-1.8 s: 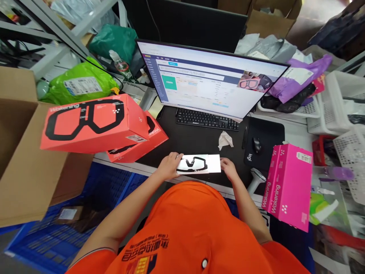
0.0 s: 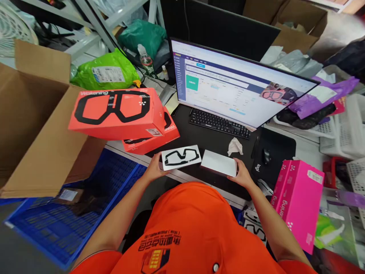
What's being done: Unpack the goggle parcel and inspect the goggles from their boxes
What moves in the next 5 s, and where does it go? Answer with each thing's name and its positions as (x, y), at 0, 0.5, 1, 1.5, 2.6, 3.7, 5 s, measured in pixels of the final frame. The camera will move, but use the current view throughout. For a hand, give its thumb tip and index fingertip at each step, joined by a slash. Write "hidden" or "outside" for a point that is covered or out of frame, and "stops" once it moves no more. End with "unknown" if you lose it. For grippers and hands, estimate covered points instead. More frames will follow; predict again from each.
silver box sleeve with goggle print: (181, 158) (181, 147) (183, 152) (180, 153) (176, 153) stops
plain silver inner box: (219, 164) (218, 162) (216, 166) (216, 167) (209, 179) (213, 179) (214, 170)
black goggle pouch: hidden hidden hidden hidden (217, 158) (247, 153) (247, 155)
left hand: (169, 169)/(164, 152) (183, 157)/(173, 135) (179, 165)/(171, 149) (184, 165)/(166, 147) (196, 190)/(200, 181) (198, 182)/(197, 186) (202, 175)/(201, 178)
right hand: (228, 176)/(232, 157) (222, 176)/(234, 163) (221, 178)/(234, 166) (224, 180)/(228, 175) (220, 189)/(214, 188) (246, 165)/(256, 157) (215, 163)/(215, 155)

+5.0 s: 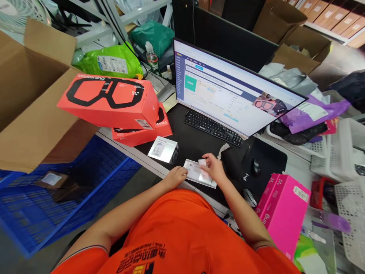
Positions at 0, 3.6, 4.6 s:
black goggle pouch: (233, 162) (199, 162) (197, 170)
left hand: (187, 177)/(185, 180) (187, 155)/(195, 146) (194, 188)/(179, 153)
right hand: (201, 166)/(202, 158) (203, 191)/(201, 192) (199, 198)/(203, 209)

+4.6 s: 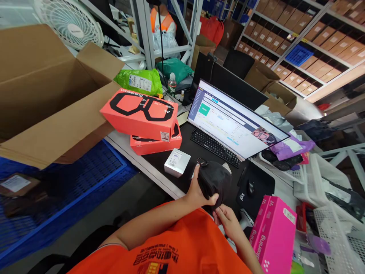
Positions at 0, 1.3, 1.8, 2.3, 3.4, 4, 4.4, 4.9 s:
black goggle pouch: (214, 181) (213, 183) (195, 199) (193, 200) hidden hidden hidden hidden
grey cloth bag with blue drawstring: hidden (221, 186) (204, 194) (222, 188) (214, 192) (214, 195) (210, 190) (210, 189)
left hand: (216, 194)/(203, 164) (210, 196)/(211, 181) (190, 203)/(192, 190) (191, 201)/(189, 196) (212, 198)/(211, 181) (212, 207)/(208, 192) (210, 195)/(204, 184) (206, 197)/(205, 186)
right hand: (216, 207)/(216, 219) (221, 195)/(224, 183) (216, 194)/(213, 197) (231, 185)/(228, 187) (239, 201)/(235, 198) (225, 206)/(221, 203) (221, 204)/(218, 201) (220, 193)/(217, 185)

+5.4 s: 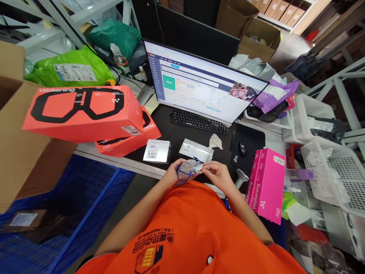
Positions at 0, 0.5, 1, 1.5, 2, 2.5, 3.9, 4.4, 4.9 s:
grey cloth bag with blue drawstring: (189, 170) (192, 167) (198, 169) (200, 169) (204, 170) (204, 172) (203, 169) (205, 165) (207, 173)
iridescent goggles: hidden hidden hidden hidden hidden hidden hidden (242, 161) (218, 159)
left hand: (190, 176)/(188, 165) (192, 171)/(190, 162) (194, 177)/(195, 160) (194, 170)/(198, 168) (196, 176)/(197, 175) (200, 181)/(203, 182) unknown
right hand: (203, 168)/(200, 171) (202, 167)/(201, 161) (206, 166)/(202, 172) (203, 168)/(200, 174) (212, 167)/(211, 167) (207, 179)/(201, 173) (222, 170)/(215, 166) (262, 169)/(256, 167) (240, 168)/(233, 166)

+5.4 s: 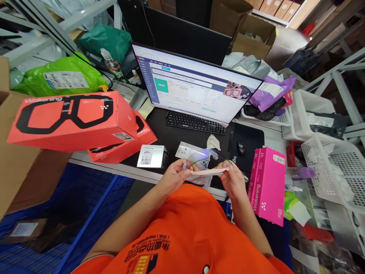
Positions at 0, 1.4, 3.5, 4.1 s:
iridescent goggles: (208, 164) (206, 174) (204, 154) (195, 163)
white wiping tissue: hidden hidden (298, 182) (198, 164)
left hand: (189, 171)/(188, 171) (192, 175)/(199, 165) (197, 161)/(197, 152) (192, 169)/(192, 159)
right hand: (230, 164)/(223, 168) (225, 176)/(218, 171) (303, 188)/(319, 189) (203, 179)/(200, 181)

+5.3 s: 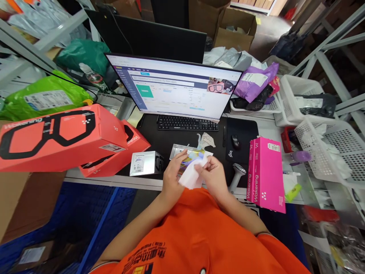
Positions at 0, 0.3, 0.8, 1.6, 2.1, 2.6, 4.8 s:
iridescent goggles: (193, 157) (191, 160) (194, 165) (183, 168) (191, 164) (192, 165) (197, 161)
white wiping tissue: (194, 172) (202, 169) (221, 151) (195, 154) (210, 149) (203, 172) (218, 167)
left hand: (190, 170)/(189, 156) (190, 169)/(192, 157) (188, 173)/(195, 159) (188, 170)/(191, 160) (183, 172)/(189, 156) (186, 174)/(188, 152) (187, 174)/(196, 154)
right hand: (195, 165)/(206, 169) (200, 161)/(211, 164) (226, 160)/(225, 157) (196, 174)/(183, 164) (219, 154)/(219, 145) (195, 173)/(192, 166) (205, 165)/(211, 166)

